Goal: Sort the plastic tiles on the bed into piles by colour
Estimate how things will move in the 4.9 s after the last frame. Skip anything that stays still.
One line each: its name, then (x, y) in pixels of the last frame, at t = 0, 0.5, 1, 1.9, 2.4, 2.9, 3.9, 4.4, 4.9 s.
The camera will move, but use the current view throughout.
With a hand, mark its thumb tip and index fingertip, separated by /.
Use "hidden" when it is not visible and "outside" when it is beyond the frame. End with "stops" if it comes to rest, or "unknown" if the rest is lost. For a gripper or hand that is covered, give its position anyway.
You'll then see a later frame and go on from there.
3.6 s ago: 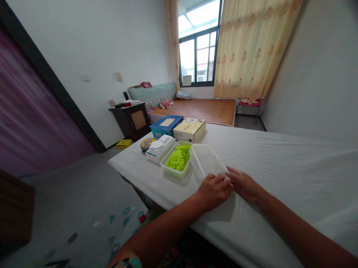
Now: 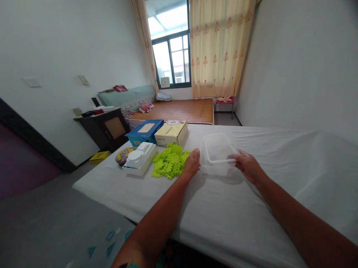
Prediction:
clear plastic lid: (220, 147) (220, 150) (218, 152) (216, 135) (208, 130) (199, 125) stops
clear plastic container: (216, 158) (218, 161) (217, 161) (215, 142) (207, 136) (200, 131) stops
white plastic insert tray: (140, 154) (140, 154) (140, 154) (140, 154) (140, 154) (140, 154) (199, 157) (211, 153) (209, 155)
small white cardboard box: (140, 163) (140, 163) (140, 163) (140, 163) (140, 163) (140, 163) (140, 163) (140, 161) (146, 155)
blue plastic tiles: hidden hidden hidden hidden hidden hidden (137, 159) (139, 159) (145, 153)
right hand: (231, 156)/(230, 153) (230, 158)/(234, 162) (227, 160)/(231, 165) (219, 141)/(220, 140) unknown

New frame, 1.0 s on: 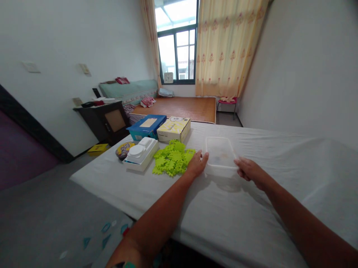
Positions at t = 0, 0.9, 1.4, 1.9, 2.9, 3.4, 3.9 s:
clear plastic lid: (221, 152) (219, 135) (211, 129) (203, 123) stops
clear plastic container: (220, 162) (218, 142) (211, 136) (203, 129) stops
white plastic insert tray: (141, 150) (141, 150) (141, 150) (141, 150) (203, 156) (215, 153) (213, 155)
small white cardboard box: (142, 159) (142, 159) (142, 159) (142, 159) (142, 159) (141, 157) (148, 150)
blue plastic tiles: hidden hidden hidden hidden (139, 154) (140, 154) (148, 149)
right hand: (232, 161)/(236, 166) (224, 141)/(224, 140) unknown

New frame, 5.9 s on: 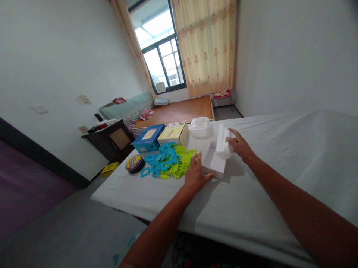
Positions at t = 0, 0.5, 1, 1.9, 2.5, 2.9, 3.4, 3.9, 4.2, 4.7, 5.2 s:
white plastic insert tray: (223, 141) (210, 153) (209, 153) (216, 155) (216, 153) (223, 130) (209, 127) stops
small white cardboard box: (213, 161) (215, 166) (213, 167) (217, 163) (214, 157) (223, 133) (208, 130) stops
yellow cartoon shoebox lid: (173, 132) (173, 132) (173, 132) (173, 132) (173, 132) (173, 132) (173, 132) (172, 133) (171, 132) (167, 132) (164, 131)
left hand: (214, 175)/(202, 152) (209, 167)/(206, 157) (212, 161)/(203, 148) (220, 161)/(214, 152) (199, 155)/(201, 150) (203, 161)/(208, 157) (203, 161)/(208, 156) (194, 159)/(199, 152) (195, 159)/(200, 152) (194, 158)/(199, 152) (188, 157)/(192, 151)
right hand: (227, 138)/(229, 130) (218, 149)/(216, 146) (216, 151)/(212, 149) (228, 142)/(224, 141) (213, 170)/(215, 168) (226, 138)/(228, 139) (208, 130)/(209, 127) (179, 144)/(173, 137) (177, 139)/(174, 134) (176, 134)/(170, 129) (168, 130)/(167, 129)

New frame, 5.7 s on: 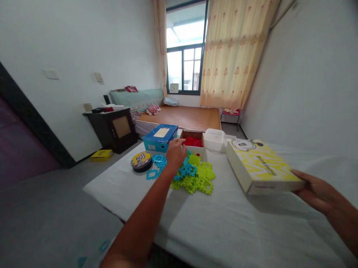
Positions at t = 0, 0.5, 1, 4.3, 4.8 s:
yellow cartoon shoebox lid: (260, 165) (261, 177) stops
white shoebox with brown interior: (192, 144) (190, 142) (189, 140) hidden (194, 126)
red plastic tiles: (192, 141) (191, 142) (190, 139) (201, 151) (201, 151)
left hand: (185, 145)/(187, 141) (181, 138)/(180, 137) (182, 131)/(179, 129) unknown
right hand: (290, 170)/(285, 173) (290, 184)/(290, 168) (293, 185)/(286, 172) (284, 187)/(276, 184) (281, 189)/(274, 185)

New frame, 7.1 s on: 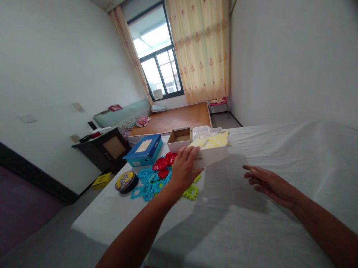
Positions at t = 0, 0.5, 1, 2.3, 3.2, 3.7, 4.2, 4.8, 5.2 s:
yellow cartoon shoebox lid: (208, 145) (176, 130) (181, 133) (188, 135) stops
blue shoebox lid: (143, 147) (143, 147) (143, 147) hidden (175, 138) (172, 140) stops
turquoise shoebox: (145, 156) (145, 156) (145, 156) (145, 156) (145, 156) (139, 148) (135, 143) (166, 147) (194, 166)
grey plastic tiles: hidden hidden hidden hidden (143, 150) (140, 146) (137, 142) (176, 145) (208, 157)
left hand: (202, 168)/(200, 148) (173, 140)/(175, 129) (173, 145)/(178, 134) unknown
right hand: (250, 171)/(243, 168) (242, 178)/(237, 178) (240, 179)/(237, 181) (242, 181)/(239, 182) (243, 183)/(240, 185) (246, 183)/(243, 182) (245, 180)/(243, 181) (215, 167)/(213, 161) (218, 156)/(219, 154)

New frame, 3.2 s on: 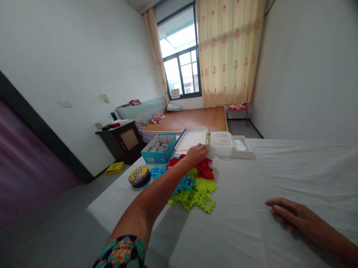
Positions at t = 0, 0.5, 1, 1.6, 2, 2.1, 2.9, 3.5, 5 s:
turquoise shoebox: (159, 149) (155, 143) (153, 138) (192, 151) (223, 181) (227, 174) (179, 156) (143, 150) (274, 126)
grey plastic tiles: (160, 147) (157, 142) (154, 138) (196, 148) (231, 168) (236, 165) (204, 170) (205, 185) (205, 185)
right hand: (273, 208)/(266, 207) (275, 208)/(270, 205) (275, 204)/(270, 204) (244, 183)/(238, 174) (248, 170)/(246, 167) (250, 168)/(254, 163) (206, 165)/(225, 145) (186, 153)/(198, 130) (272, 136)/(312, 120)

